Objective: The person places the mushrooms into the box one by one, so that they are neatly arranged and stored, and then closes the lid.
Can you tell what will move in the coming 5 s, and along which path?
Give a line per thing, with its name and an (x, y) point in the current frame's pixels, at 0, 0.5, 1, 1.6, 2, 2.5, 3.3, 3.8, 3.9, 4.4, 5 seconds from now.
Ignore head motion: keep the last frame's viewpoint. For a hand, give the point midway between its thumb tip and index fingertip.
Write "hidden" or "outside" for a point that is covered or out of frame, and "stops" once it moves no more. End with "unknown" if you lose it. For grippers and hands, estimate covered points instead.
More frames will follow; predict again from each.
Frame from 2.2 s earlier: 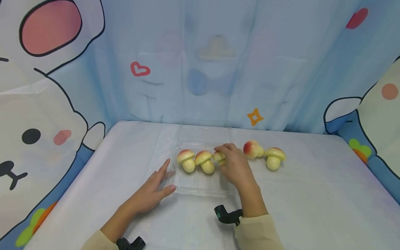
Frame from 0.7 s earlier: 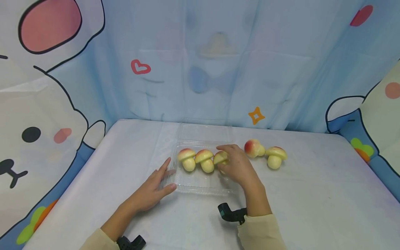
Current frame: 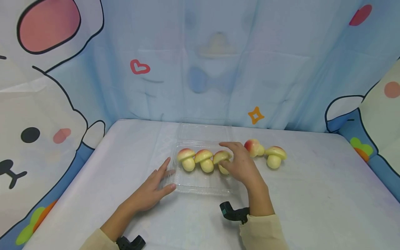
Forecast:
right hand: (231, 152) (240, 144) (250, 139) (259, 136) (267, 135) (275, 135) (291, 140) (290, 150) (289, 150) (287, 150) (286, 152)

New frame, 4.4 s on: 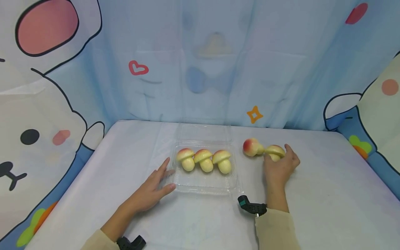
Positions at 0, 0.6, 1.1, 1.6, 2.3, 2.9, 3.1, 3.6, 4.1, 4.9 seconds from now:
yellow toy mushroom with red-tinted cap: (274, 153) (275, 154) (281, 151) (277, 148) (273, 142) (266, 140) (263, 139) (256, 141) (251, 141) (244, 141)
right hand: (286, 149) (285, 150) (292, 148) (288, 144) (284, 137) (277, 135) (274, 134) (268, 136) (261, 136) (253, 136)

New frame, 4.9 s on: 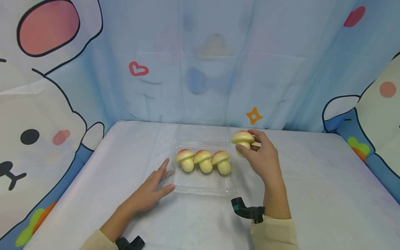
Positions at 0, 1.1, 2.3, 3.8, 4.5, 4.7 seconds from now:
yellow toy mushroom with red-tinted cap: (243, 141) (224, 145) (203, 161) (194, 174) stops
right hand: (252, 137) (234, 142) (212, 159) (202, 171) stops

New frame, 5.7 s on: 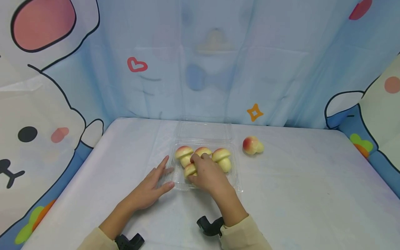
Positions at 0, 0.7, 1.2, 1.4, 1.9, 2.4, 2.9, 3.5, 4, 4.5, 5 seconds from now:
right hand: (202, 169) (202, 170) (206, 162) (210, 157) (222, 145) (231, 138) (238, 134) (252, 133) (265, 133) (271, 138) (264, 144)

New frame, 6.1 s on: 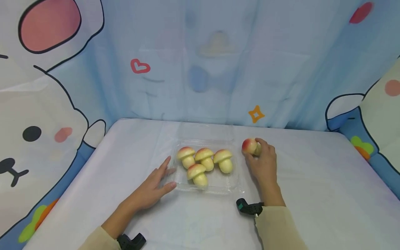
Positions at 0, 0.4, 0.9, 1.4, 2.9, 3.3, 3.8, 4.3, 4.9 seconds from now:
yellow toy mushroom with red-tinted cap: (251, 147) (254, 148) (256, 145) (253, 147) (235, 155) (228, 160) (221, 166) (217, 170) (215, 174)
right hand: (262, 146) (265, 146) (269, 143) (265, 143) (247, 152) (240, 156) (233, 162) (228, 167) (226, 176)

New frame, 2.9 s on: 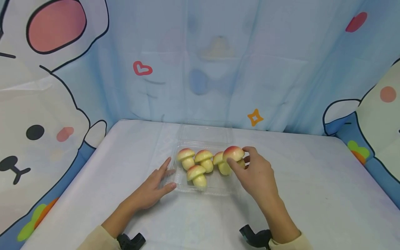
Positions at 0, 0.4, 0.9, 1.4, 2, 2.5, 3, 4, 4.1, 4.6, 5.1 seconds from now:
yellow toy mushroom with red-tinted cap: (234, 156) (228, 161) (221, 167) (217, 171) (215, 175) (215, 177) stops
right hand: (246, 154) (239, 157) (232, 163) (227, 169) (226, 177) (225, 175) (230, 167) (244, 147) (245, 145) (244, 142) (243, 142)

